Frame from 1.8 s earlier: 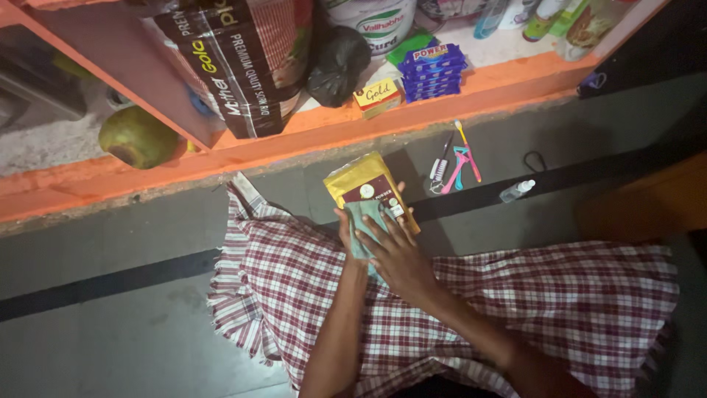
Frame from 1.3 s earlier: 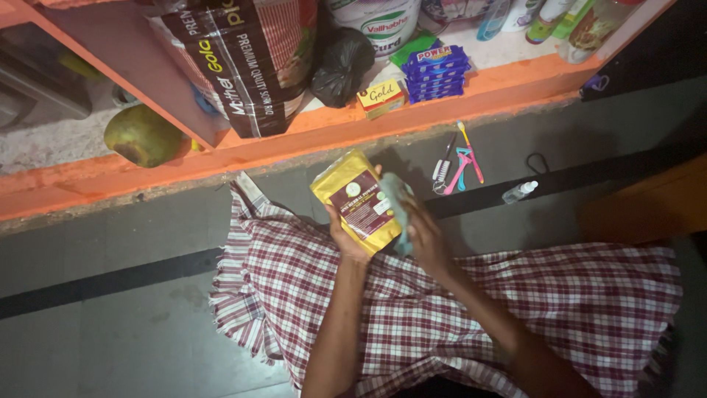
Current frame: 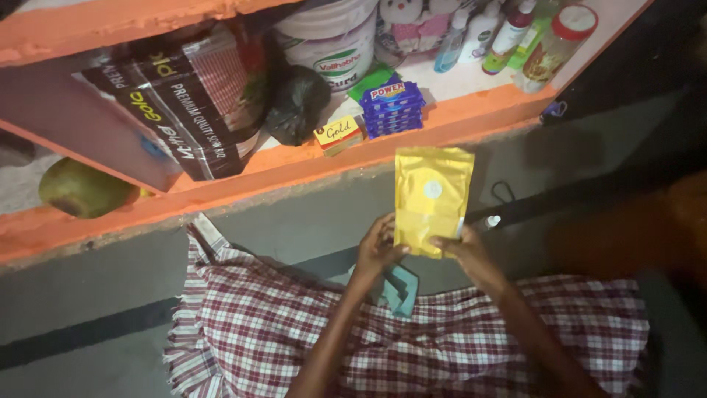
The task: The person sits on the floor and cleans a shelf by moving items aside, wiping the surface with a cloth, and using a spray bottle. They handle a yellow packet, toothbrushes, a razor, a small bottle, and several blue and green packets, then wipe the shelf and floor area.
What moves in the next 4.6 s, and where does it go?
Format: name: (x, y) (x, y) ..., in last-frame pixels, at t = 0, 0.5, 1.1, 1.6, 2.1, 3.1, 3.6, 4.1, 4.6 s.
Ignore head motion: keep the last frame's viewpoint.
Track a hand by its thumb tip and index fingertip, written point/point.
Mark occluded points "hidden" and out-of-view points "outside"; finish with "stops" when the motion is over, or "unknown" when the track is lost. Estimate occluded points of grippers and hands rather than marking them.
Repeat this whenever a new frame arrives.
yellow packet: (431, 201) (489, 83) (476, 44) (466, 51) (472, 49) stops
purple scrub brush with white pumice and cord: (406, 205) (406, 205) (406, 205) (406, 205) (406, 205) (406, 205) (406, 205) (407, 210) (381, 235)
left hand: (409, 248)/(399, 214) (456, 116)/(452, 88) (453, 76)/(450, 74) (462, 82)/(439, 78) (451, 181)/(458, 158) (364, 256)/(373, 255) (360, 253)/(365, 242) (365, 253)/(368, 244) (367, 259)/(355, 232)
right hand: (434, 239)/(431, 227) (491, 112)/(500, 105) (480, 69)/(494, 65) (475, 83)/(480, 83) (446, 179)/(440, 173) (413, 236)/(412, 246) (410, 238)/(413, 244) (406, 232)/(414, 206) (383, 245)/(382, 230)

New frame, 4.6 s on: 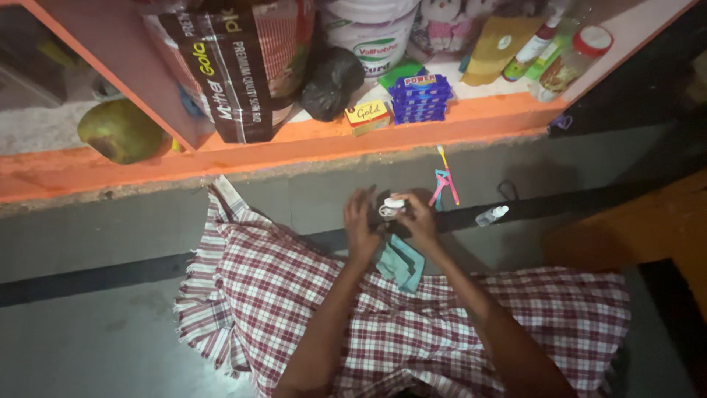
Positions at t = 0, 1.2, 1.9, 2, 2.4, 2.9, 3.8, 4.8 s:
teal cloth: (400, 263) (413, 232) (389, 193) stops
purple scrub brush with white pumice and cord: (392, 206) (394, 200) (402, 207) (401, 205) (398, 204) (395, 218) (379, 217) (380, 217)
left hand: (381, 222)/(374, 194) (388, 210)/(383, 202) (395, 220)/(391, 208) (395, 219)/(390, 206) (393, 218)/(393, 213) (399, 225)/(403, 205) (394, 215)/(396, 213) (399, 215)/(400, 213)
right hand: (395, 213)/(396, 199) (417, 209)/(412, 206) (410, 212)/(414, 194) (415, 208)/(416, 194) (424, 203)/(421, 199) (409, 212)/(405, 210) (416, 212)/(413, 208) (408, 211)/(407, 207)

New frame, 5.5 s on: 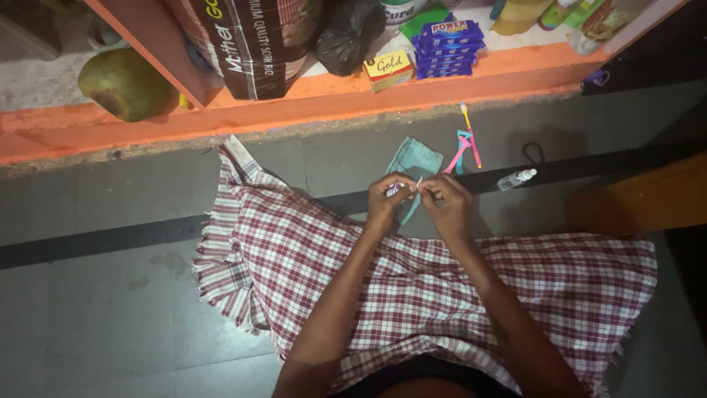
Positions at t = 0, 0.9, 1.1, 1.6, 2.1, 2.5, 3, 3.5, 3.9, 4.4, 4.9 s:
left hand: (413, 186)/(415, 186) (408, 188)/(411, 184) (411, 189)/(412, 182) (412, 190)/(413, 184) (412, 190)/(419, 189) (409, 185)/(408, 181) (404, 178)/(407, 177) (402, 176)/(405, 176) (408, 181)/(406, 177) stops

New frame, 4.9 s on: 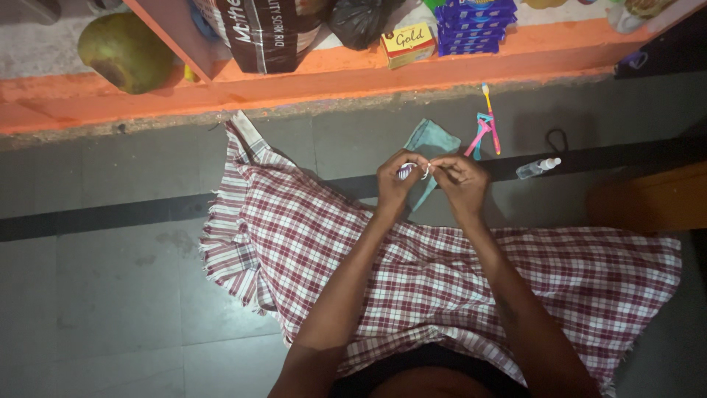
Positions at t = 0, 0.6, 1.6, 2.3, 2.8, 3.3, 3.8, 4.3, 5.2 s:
purple scrub brush with white pumice and cord: (407, 171) (408, 170) (411, 175) (417, 179) (411, 195) (407, 189) (420, 176) (450, 172) (467, 176)
left hand: (426, 166)/(426, 164) (426, 166)/(427, 167) (428, 169)/(428, 162) (427, 169)/(433, 168) (426, 165)/(434, 168) (418, 168)/(426, 166) (413, 157)/(417, 145) (428, 168)/(422, 156) (430, 172)/(427, 159)
right hand: (433, 167)/(435, 162) (434, 169)/(435, 162) (433, 172)/(438, 167) (433, 175)/(439, 168) (435, 178)/(441, 170) (458, 162)/(462, 162) (420, 195)/(422, 177) (454, 175)/(456, 165) (448, 181)/(451, 166)

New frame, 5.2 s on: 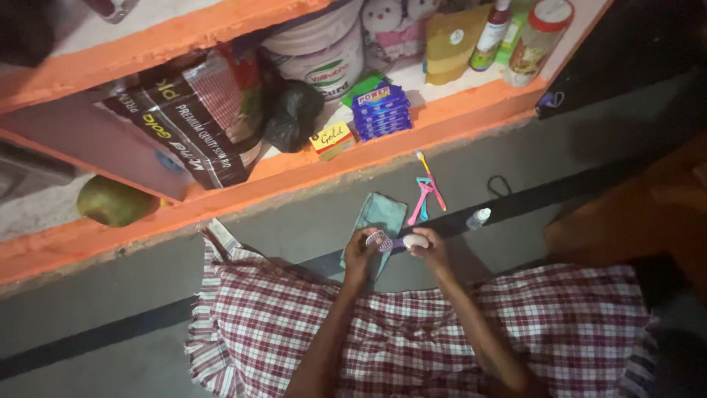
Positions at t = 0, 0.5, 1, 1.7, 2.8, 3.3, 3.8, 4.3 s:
teal cloth: (380, 221) (380, 221) (386, 227) (386, 228) (386, 242) (381, 258) (372, 261) (364, 252)
purple scrub brush with white pumice and cord: (397, 242) (393, 225) (437, 87) (403, 72) (408, 77) stops
pink razor: (420, 205) (420, 205) (420, 205) (420, 205) (416, 220) (410, 233) (417, 253) (425, 251)
blue tongue cleaner: (423, 199) (423, 199) (423, 199) (423, 199) (406, 210) (404, 222) (394, 234) (386, 230)
yellow and pink toothbrush: (432, 181) (432, 181) (432, 181) (432, 181) (418, 191) (400, 222) (400, 230) (396, 229)
left hand: (379, 241)/(375, 230) (381, 232)/(366, 209) (392, 200)/(374, 171) (390, 187)/(366, 163) (387, 219)/(379, 202) (366, 252)/(359, 233) (385, 260)/(380, 238) (384, 253)/(370, 225)
right hand: (410, 244)/(412, 229) (430, 230)/(426, 223) (465, 106)/(465, 100) (415, 77)/(421, 78) (411, 233)/(420, 207) (411, 241)/(415, 225) (406, 236)/(410, 224) (416, 231)/(421, 212)

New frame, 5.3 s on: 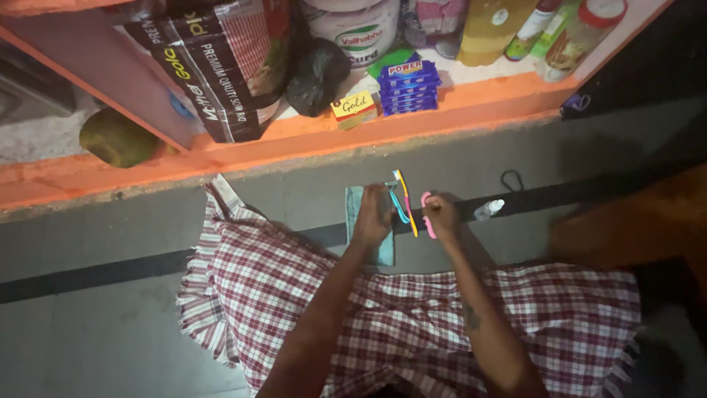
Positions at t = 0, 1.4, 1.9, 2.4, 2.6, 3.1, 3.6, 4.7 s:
pink razor: (428, 216) (445, 56) (443, 55) (439, 51) (436, 60) (447, 69) (447, 69) (464, 87)
clear jar with red lid: (581, 40) (581, 40) (581, 40) (581, 40) (581, 40) (596, 31) (522, 43) (510, 37)
left hand: (391, 209)/(385, 186) (387, 178)/(379, 153) (384, 175)/(377, 152) (385, 170)/(379, 148) (386, 167)/(380, 147) stops
right hand: (421, 202)/(423, 196) (458, 68)/(455, 58) (447, 74)/(452, 58) (445, 67)/(449, 59) (449, 78)/(448, 68) (560, 56)/(603, 46) (488, 69)/(522, 56) (481, 99)/(480, 92)

